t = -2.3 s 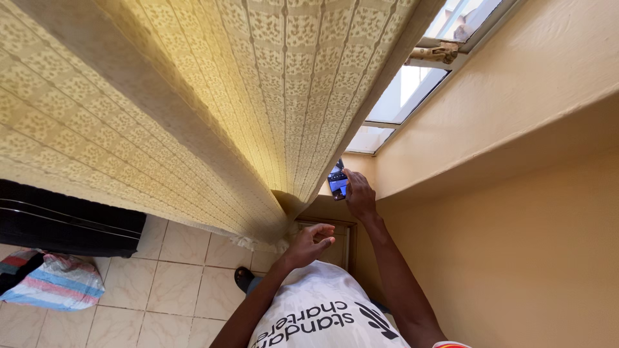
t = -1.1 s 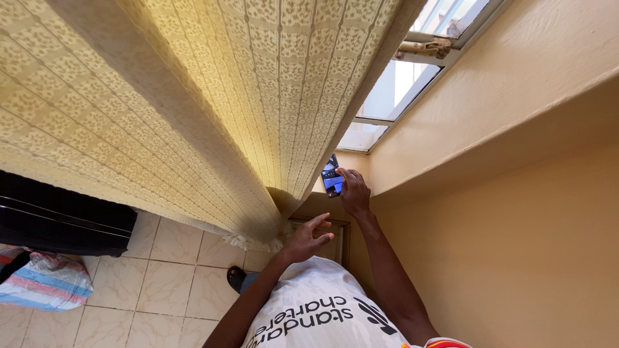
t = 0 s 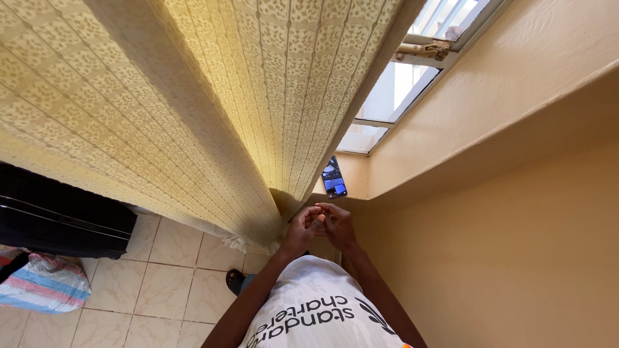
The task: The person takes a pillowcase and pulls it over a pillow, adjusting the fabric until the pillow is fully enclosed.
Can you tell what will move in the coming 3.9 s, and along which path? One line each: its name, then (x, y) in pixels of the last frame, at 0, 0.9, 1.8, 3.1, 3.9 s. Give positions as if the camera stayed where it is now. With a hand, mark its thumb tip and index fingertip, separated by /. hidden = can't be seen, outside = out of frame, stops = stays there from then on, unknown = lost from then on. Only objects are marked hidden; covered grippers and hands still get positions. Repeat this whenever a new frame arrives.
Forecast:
left hand: (322, 216)/(324, 209) (320, 223)/(319, 212) (315, 231)/(315, 222) (299, 235)/(302, 228) (236, 252)/(243, 257)
right hand: (321, 211)/(317, 205) (318, 221)/(319, 221) (309, 227)/(309, 229) (300, 232)/(298, 239) (231, 257)/(236, 253)

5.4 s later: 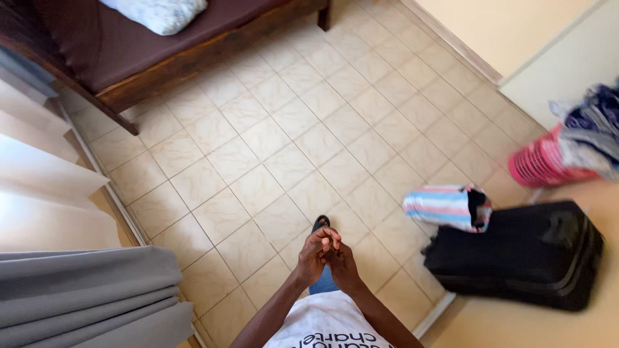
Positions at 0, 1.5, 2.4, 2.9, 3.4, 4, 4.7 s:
white pillow with blue floral print: (160, 12) (160, 12) (160, 12) (144, 19) (163, 35) (171, 5) outside
left hand: (325, 239)/(336, 238) (178, 25)/(182, 22) outside (129, 8)/(129, 9) (130, 12)/(107, 26) outside outside
right hand: (327, 248)/(323, 255) (193, 51)/(182, 43) outside outside outside outside outside

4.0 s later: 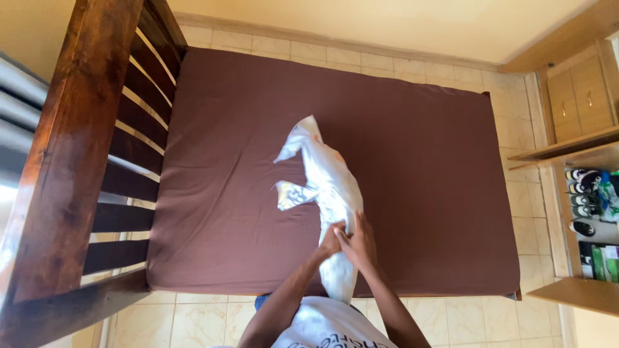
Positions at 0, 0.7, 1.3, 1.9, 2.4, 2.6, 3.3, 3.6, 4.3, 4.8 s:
white pillow with blue floral print: (339, 224) (338, 236) (348, 243) (354, 250) (345, 259) (344, 256) (341, 254) (334, 248) (340, 256) (336, 247)
pale pillowcase with large orange and yellow flowers: (322, 169) (361, 150) (396, 145) (377, 148) (375, 151) (379, 154) (345, 146) (354, 162) (376, 162) (390, 158)
left hand: (354, 233)/(358, 227) (351, 204)/(341, 173) (387, 209)/(402, 200) (369, 245)/(382, 237) (410, 242)/(389, 207) (418, 230)/(390, 204) (432, 212)/(426, 171) (412, 170)/(407, 140) (403, 248)/(397, 221) (369, 224)/(374, 216)
right hand: (337, 230)/(359, 210) (380, 217)/(377, 210) (389, 208)/(423, 199) (385, 183)/(391, 180) (371, 205)/(380, 196) (369, 207)/(379, 194) (363, 205)/(373, 180) (353, 199)/(369, 169) (389, 204)/(399, 172) (406, 184)/(415, 157)

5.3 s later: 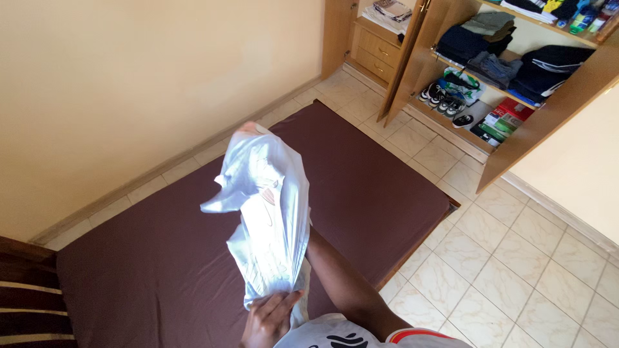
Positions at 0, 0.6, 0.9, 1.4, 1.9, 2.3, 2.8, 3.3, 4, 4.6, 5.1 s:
white pillow with blue floral print: (298, 304) (279, 292) (267, 272) (293, 277) (344, 260) (335, 276) (296, 286) (292, 285) (295, 292) (295, 285) (316, 280)
pale pillowcase with large orange and yellow flowers: (268, 208) (240, 198) (186, 195) (209, 234) (233, 207) (243, 194) (236, 202) (239, 197) (237, 217) (238, 226) (226, 238)
left hand: (282, 291)/(289, 275) (249, 248)/(241, 240) (210, 261)/(211, 259) (226, 274)/(212, 271) (272, 274)/(221, 259) (277, 251)/(233, 234) (258, 250)/(245, 234) (259, 240)/(245, 224) (275, 263)/(278, 251) (256, 262)/(233, 258) (278, 261)/(244, 259)
right hand: (261, 185)/(254, 158) (234, 252)/(226, 208) (289, 203)/(295, 182) (287, 205)/(282, 203) (260, 238)/(255, 220) (257, 234)/(281, 219) (281, 226)/(275, 227) (270, 236)/(262, 215) (251, 229)/(248, 205) (271, 222)/(250, 230) (237, 301)/(228, 280)

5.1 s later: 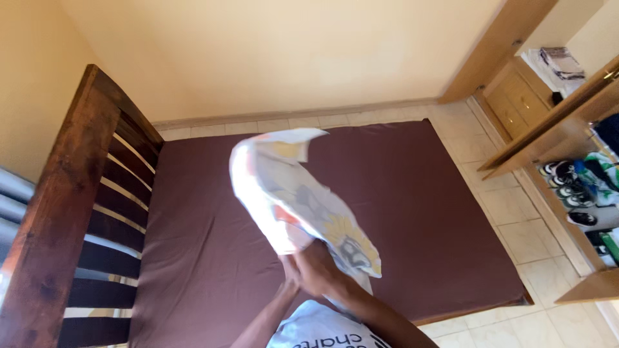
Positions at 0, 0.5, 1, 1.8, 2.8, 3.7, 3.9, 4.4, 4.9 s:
white pillow with blue floral print: (353, 278) (326, 267) (318, 266) (305, 273) (311, 282) (300, 292) (300, 288) (307, 273) (306, 264)
pale pillowcase with large orange and yellow flowers: (295, 198) (294, 172) (288, 177) (313, 183) (319, 185) (291, 187) (292, 179) (298, 171) (308, 182)
left hand: (326, 242)/(298, 223) (299, 224)/(301, 212) (298, 200)/(295, 195) (302, 213)/(293, 205) (315, 227)/(307, 226) (310, 228)/(305, 228) (311, 222)/(307, 216) (311, 207)/(306, 199) (308, 215)/(303, 204)
right hand: (282, 255)/(282, 233) (316, 211)/(310, 202) (320, 224)/(312, 211) (342, 227)/(342, 226) (322, 190)/(333, 196) (301, 259)/(305, 259) (297, 270)/(303, 271) (314, 214)/(312, 212) (288, 233)/(291, 233)

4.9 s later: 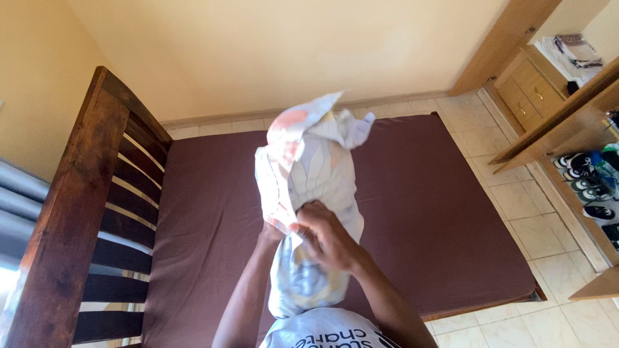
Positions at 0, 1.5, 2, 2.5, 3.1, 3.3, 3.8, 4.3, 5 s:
white pillow with blue floral print: (308, 261) (323, 247) (307, 240) (299, 245) (342, 231) (333, 237) (316, 228) (323, 257) (346, 265)
pale pillowcase with large orange and yellow flowers: (309, 179) (317, 213) (288, 206) (284, 216) (328, 183) (328, 165) (313, 141) (289, 190) (333, 181)
left hand: (310, 212)/(305, 202) (283, 247)/(279, 241) (276, 262)/(274, 255) (254, 246)/(253, 240) (286, 278)/(289, 273) (335, 255)/(312, 222) (289, 199)/(284, 187) (311, 228)/(310, 214) (338, 242)/(335, 242)
right hand: (289, 229)/(292, 230) (391, 166)/(399, 152) (370, 188)/(368, 182) (332, 204)/(332, 199) (348, 173)/(350, 170) (342, 168)/(350, 162) (319, 202)/(318, 195) (324, 207)/(316, 196) (318, 157)/(323, 141)

